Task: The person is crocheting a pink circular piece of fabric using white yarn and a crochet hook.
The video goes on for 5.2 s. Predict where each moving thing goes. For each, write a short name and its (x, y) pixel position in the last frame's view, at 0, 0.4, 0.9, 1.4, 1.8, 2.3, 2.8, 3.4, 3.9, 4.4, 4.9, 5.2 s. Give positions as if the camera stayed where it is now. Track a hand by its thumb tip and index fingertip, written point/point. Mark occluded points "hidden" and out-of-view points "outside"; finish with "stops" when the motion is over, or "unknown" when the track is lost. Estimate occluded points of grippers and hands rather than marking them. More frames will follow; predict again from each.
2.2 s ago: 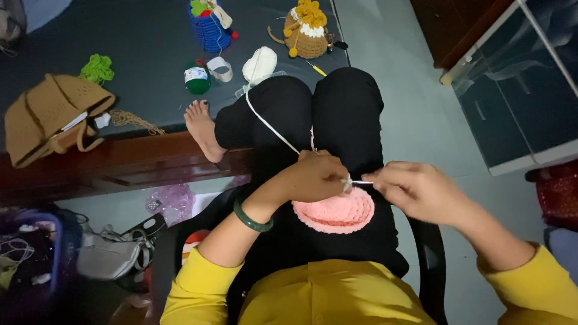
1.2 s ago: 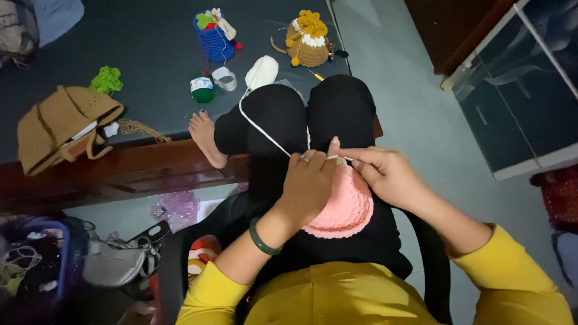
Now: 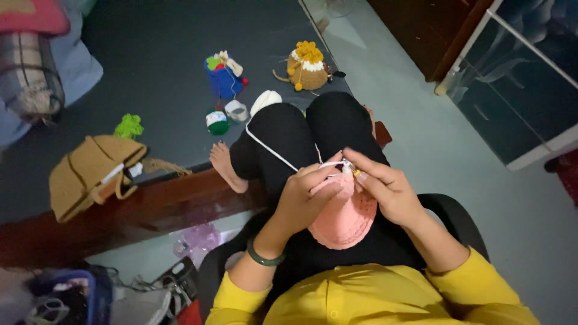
pink crocheted circular piece: (344, 213) (347, 204) (345, 196) (338, 197) (339, 196) (334, 199) (340, 197) (338, 198) (337, 198) (334, 198) (339, 198) (344, 196)
yellow-handled crochet hook: (356, 172) (370, 171) (358, 164) (367, 170) (361, 168) (358, 170) (354, 173) hidden hidden (358, 172) (349, 170) (344, 168)
left hand: (346, 185)/(344, 161) (360, 181)/(356, 166) (350, 177)/(346, 174) (334, 169)/(329, 172) (336, 168)/(326, 172) (330, 174)/(330, 177) (326, 173)/(324, 177) (323, 170)/(322, 174) (325, 177)/(329, 168) (322, 172)/(329, 169) (330, 172)/(332, 168) (324, 164)/(329, 164)
right hand: (360, 175)/(348, 153) (374, 175)/(362, 161) (377, 166)/(359, 156) (374, 178)/(351, 172) (366, 183)/(351, 171) (347, 179)/(337, 172) (372, 185)/(352, 178) (359, 168)/(335, 159) (363, 171)/(334, 166) (359, 180)/(332, 176) (364, 174)/(333, 166) (353, 168)/(333, 161)

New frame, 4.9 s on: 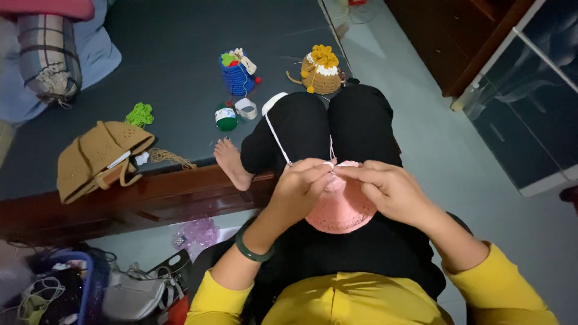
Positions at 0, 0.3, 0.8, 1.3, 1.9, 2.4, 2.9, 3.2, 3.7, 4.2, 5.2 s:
pink crocheted circular piece: (340, 203) (345, 202) (342, 205) (348, 208) (348, 208) (350, 207) (347, 205) (351, 206) (356, 204) (354, 206) (345, 220)
yellow-handled crochet hook: (354, 175) (349, 173) (348, 166) (355, 172) (370, 177) (358, 177) (365, 180) (370, 182) (377, 180) (365, 161) (351, 181)
left hand: (334, 175)/(337, 172) (328, 166)/(333, 167) (338, 167)/(338, 160) (334, 175)/(337, 180) (337, 177)/(339, 186) (350, 186)/(342, 180) (352, 190)/(342, 182) (357, 189)/(343, 178) (346, 186)/(343, 185) (345, 183)/(333, 189) (360, 194)/(361, 172)
right hand: (369, 182)/(337, 170) (358, 174)/(338, 165) (350, 168)/(339, 153) (367, 173)/(347, 165) (371, 188)/(358, 183) (360, 179)/(348, 167) (372, 190)/(356, 181) (369, 195)/(361, 184) (387, 192)/(366, 183) (368, 166)/(347, 152) (384, 187)/(354, 179)

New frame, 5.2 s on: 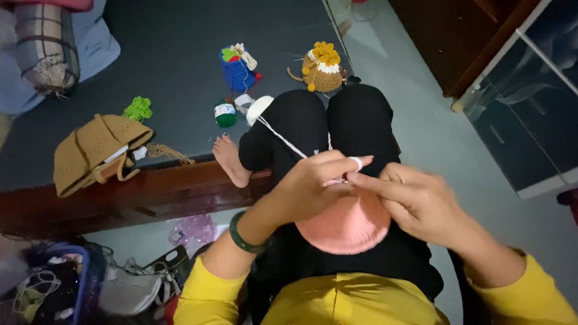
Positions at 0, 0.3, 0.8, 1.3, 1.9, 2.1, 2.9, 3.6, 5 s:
pink crocheted circular piece: (344, 220) (345, 215) (355, 204) (347, 220) (335, 232) (328, 237) (329, 238) stops
yellow-handled crochet hook: (350, 181) (360, 183) (369, 180) (368, 179) (364, 183) (355, 191) (367, 194) (356, 193) (356, 198)
left hand: (360, 195)/(361, 173) (358, 191)/(365, 163) (365, 180)/(366, 174) (348, 182)/(339, 148) (334, 192)/(334, 162) (331, 194)/(335, 171) (332, 198)/(339, 174) (340, 204)/(343, 174) (335, 209)/(346, 181)
right hand: (384, 188)/(354, 179) (376, 188)/(357, 177) (371, 179)/(367, 168) (363, 182)/(366, 173) (371, 191)/(362, 184) (367, 194)/(353, 194) (367, 200)/(363, 201) (361, 197)/(360, 200) (362, 198)/(362, 204)

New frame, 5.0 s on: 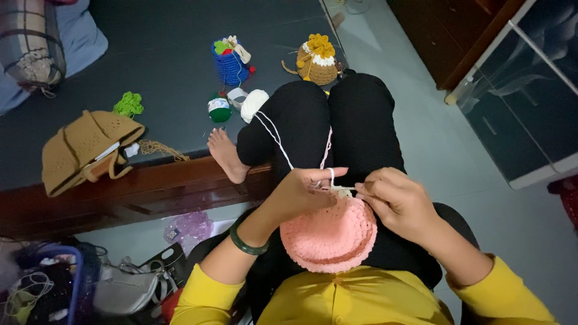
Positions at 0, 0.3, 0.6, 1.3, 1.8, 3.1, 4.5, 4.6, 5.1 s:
pink crocheted circular piece: (329, 233) (328, 233) (329, 235) (330, 234) (328, 235) (331, 235) (334, 230) (334, 230) (318, 240)
left hand: (333, 201)/(344, 172) (332, 201)/(344, 173) (330, 203)/(344, 173) (329, 200)/(344, 172) (325, 202)/(348, 179) (334, 196)/(344, 171) (340, 185)/(333, 155) (341, 186)/(338, 156) (333, 203)/(346, 186)
right hand: (361, 189)/(361, 195) (363, 189)/(362, 196) (361, 192)/(364, 197) (361, 190)/(362, 195) (367, 192)/(368, 200) (366, 186)/(355, 182) (365, 184)/(351, 178) (365, 185)/(353, 180) (376, 192)/(361, 194)

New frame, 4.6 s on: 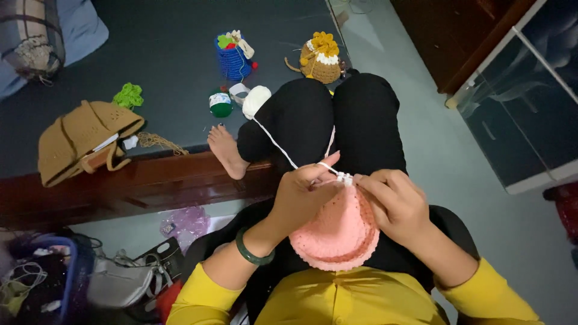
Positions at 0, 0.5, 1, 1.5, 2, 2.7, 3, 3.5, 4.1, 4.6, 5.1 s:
pink crocheted circular piece: (336, 229) (320, 239) (311, 248) (309, 245) (321, 226) (325, 222) (328, 216) (334, 222) (329, 229) stops
yellow-handled crochet hook: (357, 181) (367, 190) (361, 209) (356, 200) (350, 189) (342, 175) (346, 183) (346, 168) (351, 181) (345, 171) (350, 178)
left hand: (344, 185)/(342, 155) (337, 202)/(350, 186) (334, 217)/(337, 217) (329, 212)/(339, 209) (337, 187)/(338, 175) (339, 175)/(333, 173) (332, 176)/(326, 145) (334, 180)/(328, 149) (339, 188)/(340, 163) (340, 189)/(340, 171) (346, 184)/(341, 173)
right hand: (368, 185)/(357, 180) (379, 193)/(365, 194) (379, 207)/(366, 209) (374, 201)/(363, 199) (353, 179)/(331, 168) (348, 174)/(330, 163) (344, 178)/(334, 161) (362, 176)/(349, 168) (355, 183)/(343, 172) (352, 172)/(341, 167) (355, 182)/(340, 163)

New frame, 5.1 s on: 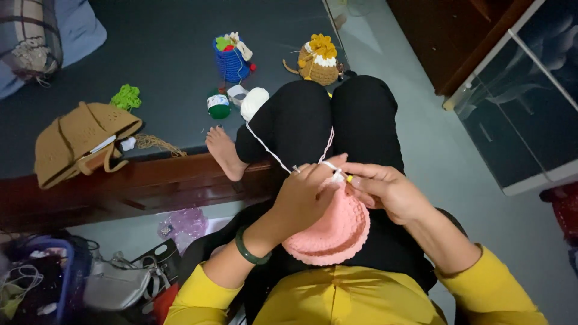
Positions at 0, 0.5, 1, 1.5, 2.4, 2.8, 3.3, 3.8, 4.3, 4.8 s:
pink crocheted circular piece: (331, 227) (327, 221) (329, 225) (343, 197) (332, 213) stops
yellow-handled crochet hook: (350, 179) (345, 178) (362, 184) (349, 183) (348, 182) (345, 184) (355, 185) stops
left hand: (345, 184)/(340, 173) (330, 189)/(334, 150) (335, 192)/(340, 160) (342, 182)/(332, 153) (344, 191)/(343, 176) (337, 197)/(343, 181) (346, 190)/(344, 184) (336, 193)/(336, 145) (344, 187)/(349, 179) (343, 181)/(345, 179)
right hand: (354, 182)/(339, 163) (369, 180)/(347, 175) (372, 197)/(356, 187) (356, 183)/(348, 180) (381, 186)/(350, 179) (367, 184)/(340, 176) (359, 186)/(337, 174) (364, 186)/(341, 170) (361, 187)/(341, 174) (360, 188)/(345, 167)

